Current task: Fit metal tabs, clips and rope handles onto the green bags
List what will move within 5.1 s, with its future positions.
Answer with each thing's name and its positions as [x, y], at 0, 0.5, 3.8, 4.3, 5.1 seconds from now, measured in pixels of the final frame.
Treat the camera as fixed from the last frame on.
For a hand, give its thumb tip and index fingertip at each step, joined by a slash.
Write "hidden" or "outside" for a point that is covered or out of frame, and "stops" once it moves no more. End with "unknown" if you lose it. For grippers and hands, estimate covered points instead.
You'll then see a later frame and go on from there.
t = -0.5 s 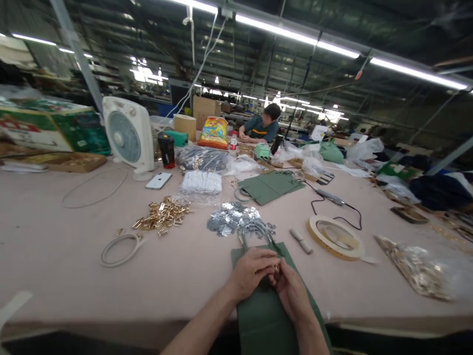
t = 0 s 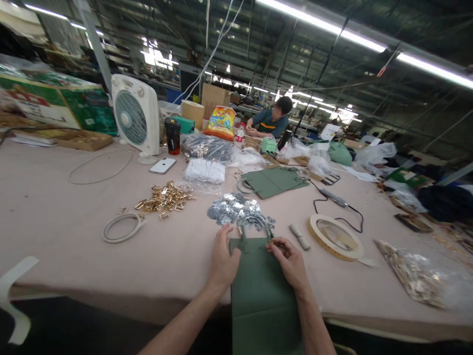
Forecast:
green bag panel with handle: [262, 296] [263, 287] [260, 270] [260, 282] [265, 298]
left hand: [235, 249]/[233, 228] [259, 246]/[260, 241] [251, 233]/[261, 241] stops
right hand: [273, 246]/[272, 242] [275, 244]/[272, 239] [272, 247]/[262, 238] [271, 245]/[264, 237] [272, 251]/[261, 240]

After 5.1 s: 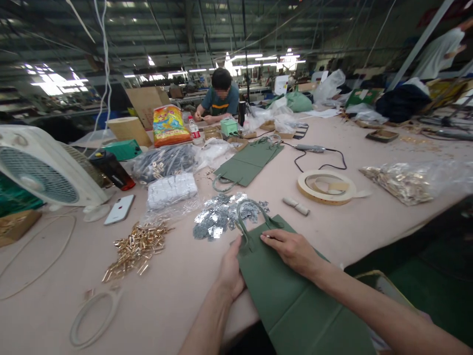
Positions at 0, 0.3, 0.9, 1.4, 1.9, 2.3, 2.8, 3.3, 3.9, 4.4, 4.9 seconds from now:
green bag panel with handle: [288, 290] [292, 294] [281, 282] [280, 275] [279, 270] [278, 266] [278, 278] [271, 274] [278, 272] [283, 271] [281, 266]
right hand: [273, 243]/[258, 238] [278, 247]/[262, 237] [285, 233]/[279, 219] unknown

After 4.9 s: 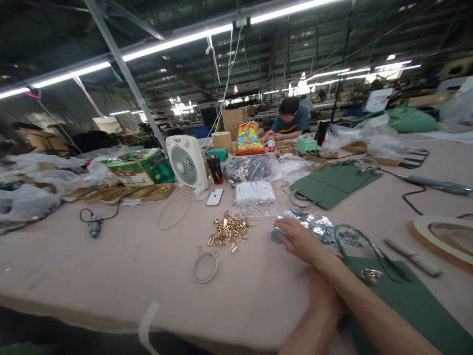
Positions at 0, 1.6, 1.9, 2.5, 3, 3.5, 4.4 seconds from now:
green bag panel with handle: [399, 316] [424, 341] [410, 324] [412, 326] [409, 334] [423, 343] [427, 346]
small gold metal clip: hidden [334, 233] [347, 254] [350, 252] [350, 251] [360, 260] [358, 256]
left hand: [344, 270]/[345, 259] [337, 252]/[329, 242] [337, 253]/[335, 244] [345, 253]/[342, 251] [352, 257]/[347, 256] [360, 264]/[351, 250] [354, 262]/[350, 255]
right hand: [280, 234]/[271, 225] [336, 234]/[333, 233] [353, 254]/[350, 248] [355, 254]/[351, 249] [360, 254]/[349, 246] [369, 257]/[355, 251] [370, 259]/[360, 256]

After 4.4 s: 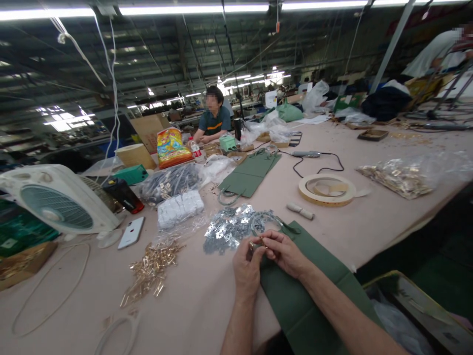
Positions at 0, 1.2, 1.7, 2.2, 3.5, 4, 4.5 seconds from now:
green bag panel with handle: [306, 288] [306, 302] [305, 299] [303, 300] [290, 274] stops
small gold metal clip: [261, 240] [263, 255] [264, 257] [262, 258] [260, 262] hidden hidden
left hand: [261, 246]/[259, 240] [243, 256]/[245, 249] [251, 254]/[259, 263] [251, 256]/[259, 265] [248, 261]/[255, 268] [264, 269]/[262, 260] [261, 266]/[260, 258]
right hand: [265, 240]/[262, 238] [265, 260]/[264, 252] [266, 262]/[266, 256] [263, 263]/[263, 256] [262, 275]/[262, 262] unknown

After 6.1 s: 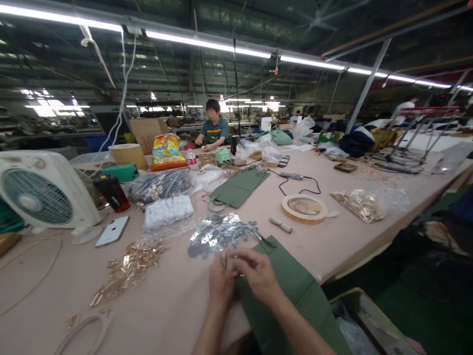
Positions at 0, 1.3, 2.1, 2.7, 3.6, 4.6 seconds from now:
small gold metal clip: [231, 256] [278, 237] [281, 242] [278, 242] [274, 243] [273, 242]
left hand: [230, 247]/[231, 247] [262, 249]/[267, 243] [267, 241]/[267, 238] [284, 228]/[285, 222] [275, 255]/[259, 244] [275, 257]/[261, 247]
right hand: [233, 260]/[229, 255] [281, 241]/[278, 234] [283, 243]/[282, 243] [276, 248]/[275, 248] [276, 244]/[275, 243] [274, 244]/[274, 244]

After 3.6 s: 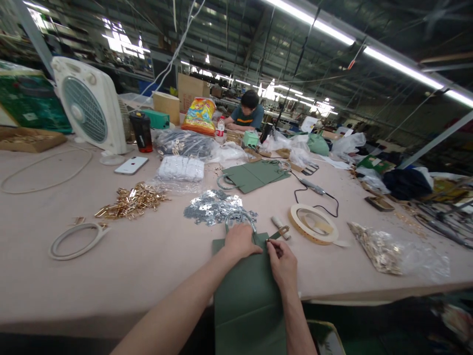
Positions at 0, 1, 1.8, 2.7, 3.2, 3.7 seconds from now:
green bag panel with handle: [248, 296] [245, 295] [246, 292] [247, 301] [250, 301] [248, 317]
gold clasp plate: hidden hidden hidden [249, 247] [250, 248] [256, 268]
small gold metal clip: hidden hidden hidden [226, 246] [227, 248] [229, 261]
small gold metal clip: [268, 241] [266, 240] [264, 242] [272, 241] [273, 241] [283, 266]
left hand: [264, 252]/[252, 235] [263, 254]/[252, 238] [262, 256]/[252, 240] [230, 247]/[225, 229] [230, 251]/[228, 241] [230, 271]/[229, 249]
right hand: [269, 243]/[268, 242] [267, 242]/[267, 242] [269, 244]/[289, 231] [274, 246]/[281, 233] [273, 245]/[279, 236] [286, 271]/[297, 258]

